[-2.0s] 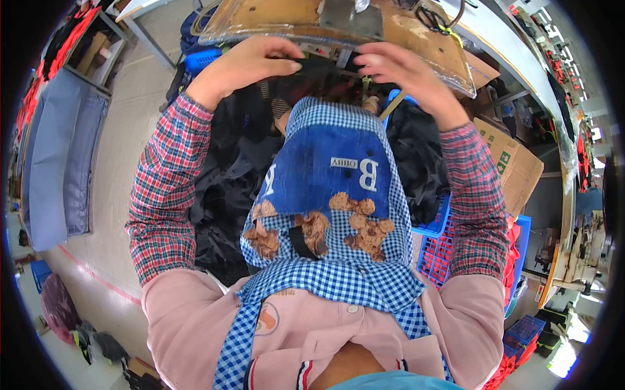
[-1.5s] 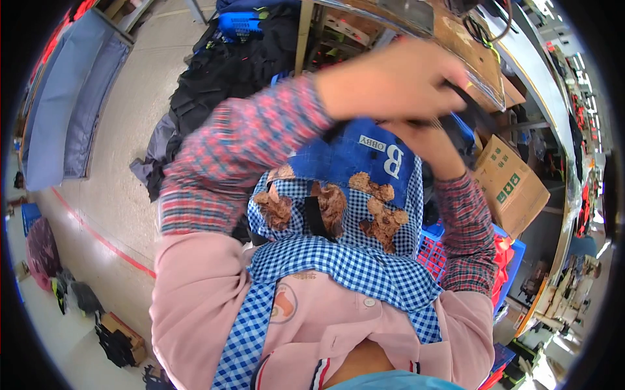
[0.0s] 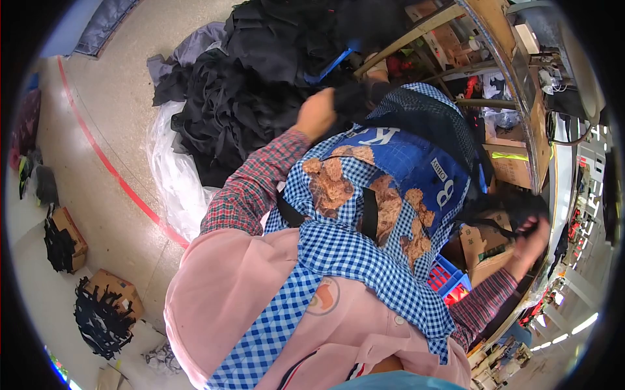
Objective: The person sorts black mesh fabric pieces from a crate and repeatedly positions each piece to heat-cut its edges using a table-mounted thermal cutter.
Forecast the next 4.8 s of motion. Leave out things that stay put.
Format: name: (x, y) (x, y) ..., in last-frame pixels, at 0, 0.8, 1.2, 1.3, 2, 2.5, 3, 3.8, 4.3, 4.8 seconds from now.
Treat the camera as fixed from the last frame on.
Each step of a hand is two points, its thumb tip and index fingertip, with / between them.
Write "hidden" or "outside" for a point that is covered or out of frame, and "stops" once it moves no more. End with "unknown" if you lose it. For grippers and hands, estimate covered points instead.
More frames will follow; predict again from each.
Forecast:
long black mesh fabric strip: (420, 112) (402, 132) (426, 155) (452, 126) (413, 144) (406, 140) (458, 133) (433, 151) (466, 159) (503, 170)
left hand: (331, 109)/(332, 96) (324, 141)/(324, 112) (278, 89)/(271, 80) (227, 34)/(218, 20) (229, 140)/(230, 110) (277, 27)/(273, 20) outside (449, 299)/(459, 310) (539, 307)/(551, 281) (515, 178)/(514, 156)
right hand: (540, 218)/(537, 209) (554, 203)/(550, 191) (568, 257)/(574, 248) (556, 228)/(557, 215) (550, 285)/(551, 285) (552, 279)/(559, 282) (512, 159)/(502, 162) (467, 185)/(472, 162) (470, 190)/(477, 163) (509, 194)/(517, 183)

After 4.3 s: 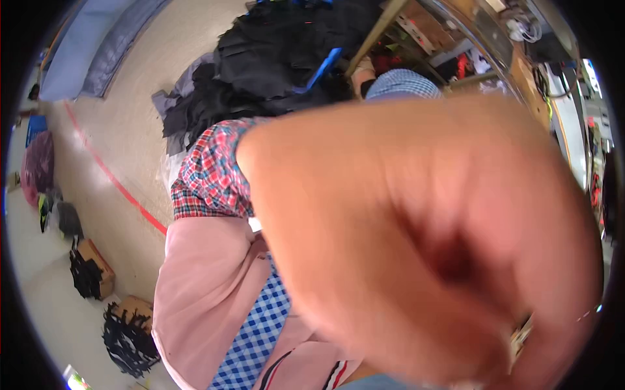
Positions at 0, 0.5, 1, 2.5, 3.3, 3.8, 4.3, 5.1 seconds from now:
long black mesh fabric strip: (436, 129) (479, 129) (501, 101) (494, 45) (461, 19) (461, 19) (446, 11) (446, 11)
left hand: (523, 275)/(545, 236) (485, 130)/(482, 109) (471, 58)/(468, 55) (484, 7)/(468, 2) (465, 2)/outside outside outside outside
right hand: (452, 163)/(456, 133) (500, 158)/(508, 145) (524, 154)/(527, 146) (530, 74)/(524, 80) (520, 61)/(518, 63) (522, 62)/(519, 63) (523, 59)/(516, 59) (518, 56)/(513, 58)

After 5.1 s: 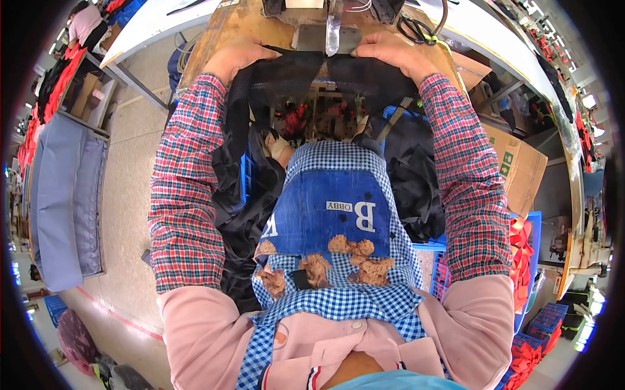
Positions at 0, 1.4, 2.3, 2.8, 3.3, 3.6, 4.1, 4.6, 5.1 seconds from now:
long black mesh fabric strip: (278, 76) (369, 132) (327, 79) (314, 65) (297, 62) (293, 62) (327, 85) (334, 84) (332, 83)
black mesh fabric piece: (376, 80) (427, 175) hidden hidden hidden hidden hidden hidden hidden
black mesh fabric piece: hidden hidden hidden hidden (369, 77) (368, 80) (388, 85) (388, 83) (385, 80)
left hand: (272, 55)/(269, 55) (289, 187)/(270, 186) (302, 68)/(294, 62) (296, 53)/(292, 48) (299, 51)/(294, 45) (294, 52)/(294, 47) (301, 97)/(312, 74) (319, 111)/(336, 66) (319, 106)/(336, 64)
right hand: (354, 53)/(356, 55) (490, 100)/(482, 95) (389, 75)/(408, 80) (374, 62)/(383, 60) (374, 59)/(381, 56) (373, 60)/(379, 57) (380, 57)/(390, 61) (373, 52)/(394, 58) (369, 50)/(383, 54)

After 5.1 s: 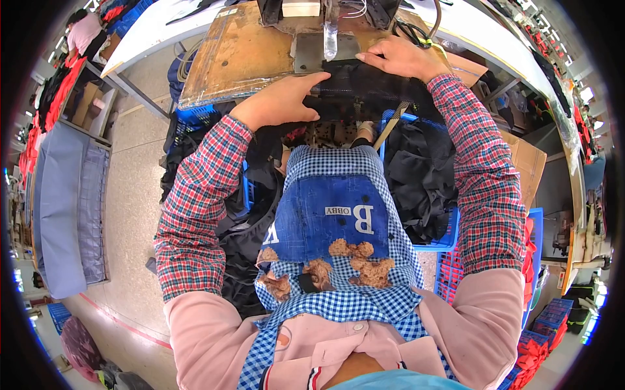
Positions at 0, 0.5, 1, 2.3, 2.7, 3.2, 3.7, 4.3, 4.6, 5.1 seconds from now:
long black mesh fabric strip: (327, 91) (327, 91) (325, 92) (332, 94) (326, 75) (284, 80) (387, 141) (381, 165) (387, 186) (424, 197)
black mesh fabric piece: (379, 86) (378, 87) (376, 87) (394, 107) (391, 87) (407, 77) (431, 198) hidden hidden hidden
left hand: (315, 114)/(331, 72) (317, 113)/(326, 72) (316, 113)/(326, 72) (325, 82)/(324, 83) (321, 54)/(320, 59) (296, 41)/(304, 49) (451, 68)/(444, 63) (369, 155)/(378, 131) (370, 195)/(373, 178) (426, 203)/(403, 184)
right hand: (362, 57)/(376, 60) (360, 58)/(376, 61) (359, 59)/(378, 63) (378, 79)/(393, 79) (370, 59)/(386, 64) (404, 50)/(406, 51) (493, 87)/(479, 118) (395, 197)/(393, 198) (424, 172)/(421, 176) (484, 178)/(476, 130)

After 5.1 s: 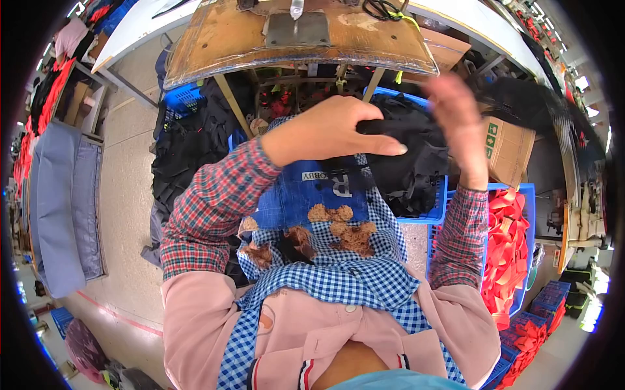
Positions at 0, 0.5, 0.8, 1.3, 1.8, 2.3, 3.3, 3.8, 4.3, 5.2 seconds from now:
long black mesh fabric strip: (391, 146) (290, 78) (269, 61) (259, 67) (258, 65) (249, 68) (248, 68) (246, 68) (240, 100) (407, 86)
black mesh fabric piece: hidden hidden (362, 62) (362, 63) (358, 60) (359, 56) (353, 53) (355, 57) (452, 92) (409, 143)
left hand: (392, 150)/(369, 136) (263, 61)/(260, 67) (259, 42)/(254, 41) (260, 44)/(255, 39) (257, 43)/(254, 39) (248, 48)/(242, 44) (249, 49)/(241, 47) (246, 50)/(238, 47) (235, 86)/(230, 86) (314, 156)/(312, 155)
right hand: (454, 125)/(443, 82) (363, 66)/(366, 73) (338, 39)/(351, 44) (335, 40)/(347, 42) (333, 40)/(345, 42) (336, 36)/(341, 40) (327, 31)/(333, 31) (326, 33)/(334, 30) (451, 46)/(447, 43) (509, 48)/(499, 45)

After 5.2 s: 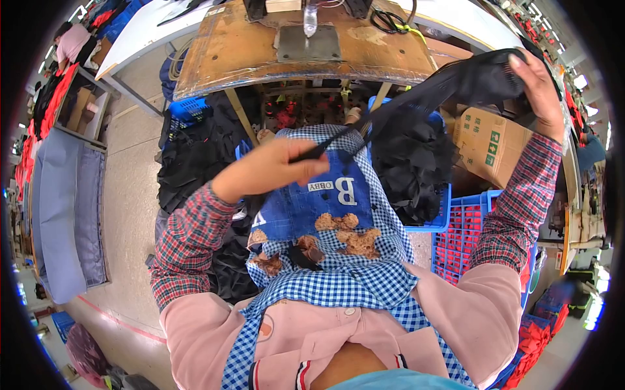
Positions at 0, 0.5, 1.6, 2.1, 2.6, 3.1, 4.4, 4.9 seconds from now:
long black mesh fabric strip: (410, 102) (349, 135) (289, 73) (284, 73) (253, 80) (308, 130) (342, 107) (306, 79)
black mesh fabric piece: hidden hidden hidden hidden (356, 81) (428, 150) hidden hidden
left hand: (324, 169)/(322, 168) (348, 131)/(344, 113) (248, 60)/(244, 60) (247, 58)/(241, 55) (239, 69)/(239, 66) (342, 118)/(328, 113) (291, 109)/(295, 109) (270, 60)/(267, 64)
right hand: (506, 61)/(496, 57) (403, 115)/(391, 115) (339, 56)/(349, 61) (338, 55)/(348, 58) (344, 58)/(349, 63) (420, 100)/(416, 55) (398, 89)/(395, 92) (347, 58)/(355, 63)

